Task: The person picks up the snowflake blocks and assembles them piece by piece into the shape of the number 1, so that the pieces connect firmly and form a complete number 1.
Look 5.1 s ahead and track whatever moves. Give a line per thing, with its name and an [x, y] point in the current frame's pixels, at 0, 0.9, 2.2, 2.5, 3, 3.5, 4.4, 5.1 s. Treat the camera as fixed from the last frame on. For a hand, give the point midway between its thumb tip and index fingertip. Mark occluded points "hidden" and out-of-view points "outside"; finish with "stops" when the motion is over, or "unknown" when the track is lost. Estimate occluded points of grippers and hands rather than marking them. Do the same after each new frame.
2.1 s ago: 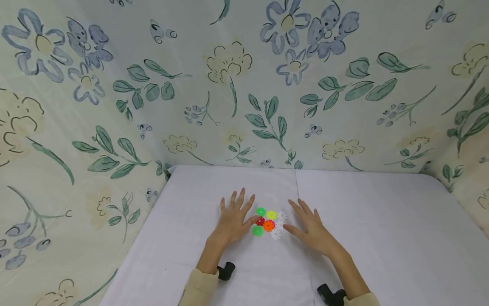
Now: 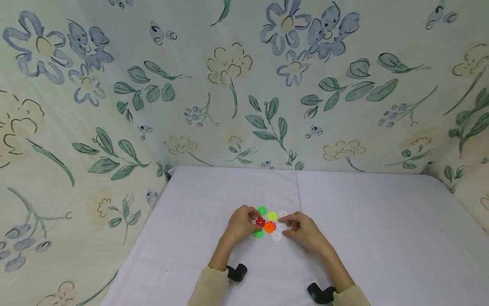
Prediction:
red snowflake block: [261, 222] [260, 224] [268, 211] stops
white snowflake block: [280, 228] [282, 227] [280, 211] stops
left hand: [265, 225] [263, 221] [272, 210] [274, 211] [276, 211] [276, 211] [278, 210] [281, 211]
right hand: [286, 228] [287, 229] [286, 213] stops

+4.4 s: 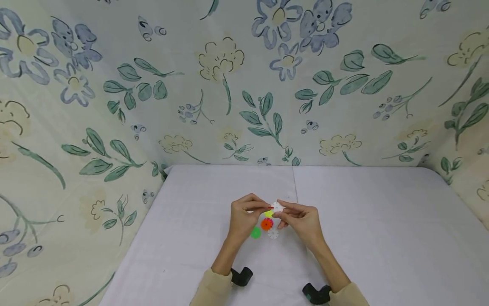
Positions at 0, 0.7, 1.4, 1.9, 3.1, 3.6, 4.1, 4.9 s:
red snowflake block: [268, 208] [267, 207] [262, 209] [258, 209] [253, 210] stops
white snowflake block: [277, 207] [277, 206] [273, 208] [269, 208] [263, 209] stops
orange snowflake block: [267, 224] [267, 224] [267, 224] [267, 224] [266, 225] [266, 226] [271, 220] [275, 208]
right hand: [282, 209] [282, 208] [280, 209] [280, 210] [269, 228] [270, 228] [274, 222] [281, 209]

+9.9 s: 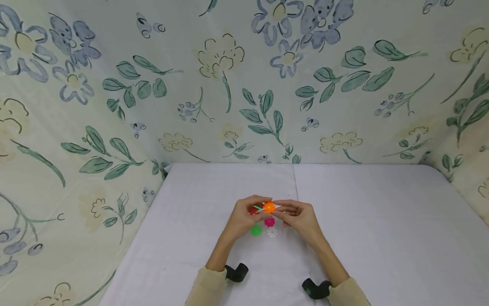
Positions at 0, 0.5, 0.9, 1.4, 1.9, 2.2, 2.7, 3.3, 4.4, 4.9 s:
right hand: [278, 209] [286, 205] [287, 208] [285, 209] [285, 211] [286, 212] [285, 215] [290, 211] [286, 213] [284, 213]

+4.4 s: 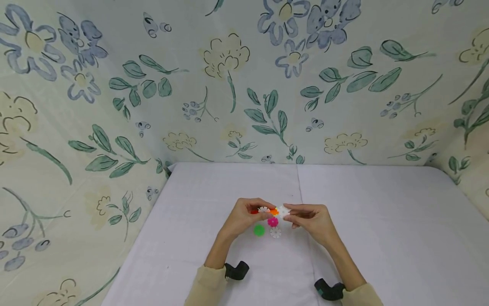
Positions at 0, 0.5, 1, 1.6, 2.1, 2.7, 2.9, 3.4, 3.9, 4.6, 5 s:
white snowflake block: [264, 210] [265, 210] [264, 210] [263, 211] [259, 211] [257, 210] [254, 210] [253, 213] [255, 216] [251, 213] [250, 212]
orange snowflake block: [274, 212] [274, 213] [274, 211] [271, 210] [269, 211] [265, 212] [263, 211] [262, 213] [263, 218] [259, 213] [260, 212]
white snowflake block: [283, 212] [281, 213] [281, 211] [280, 209] [278, 211] [275, 211] [273, 210] [271, 214] [273, 219] [268, 214] [268, 213]
right hand: [290, 213] [288, 213] [287, 212] [286, 211] [284, 212] [284, 212] [285, 219] [282, 232] [280, 236] [283, 241] [282, 242]

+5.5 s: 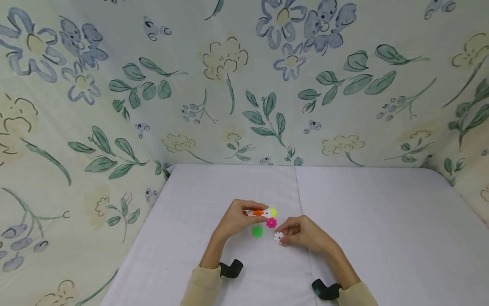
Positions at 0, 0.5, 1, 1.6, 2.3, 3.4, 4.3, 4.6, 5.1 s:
white snowflake block: [279, 238] [279, 226] [267, 227] [267, 227] [268, 229] [274, 211] stops
right hand: [283, 239] [284, 228] [282, 224] [272, 229] [272, 231] [282, 213] stops

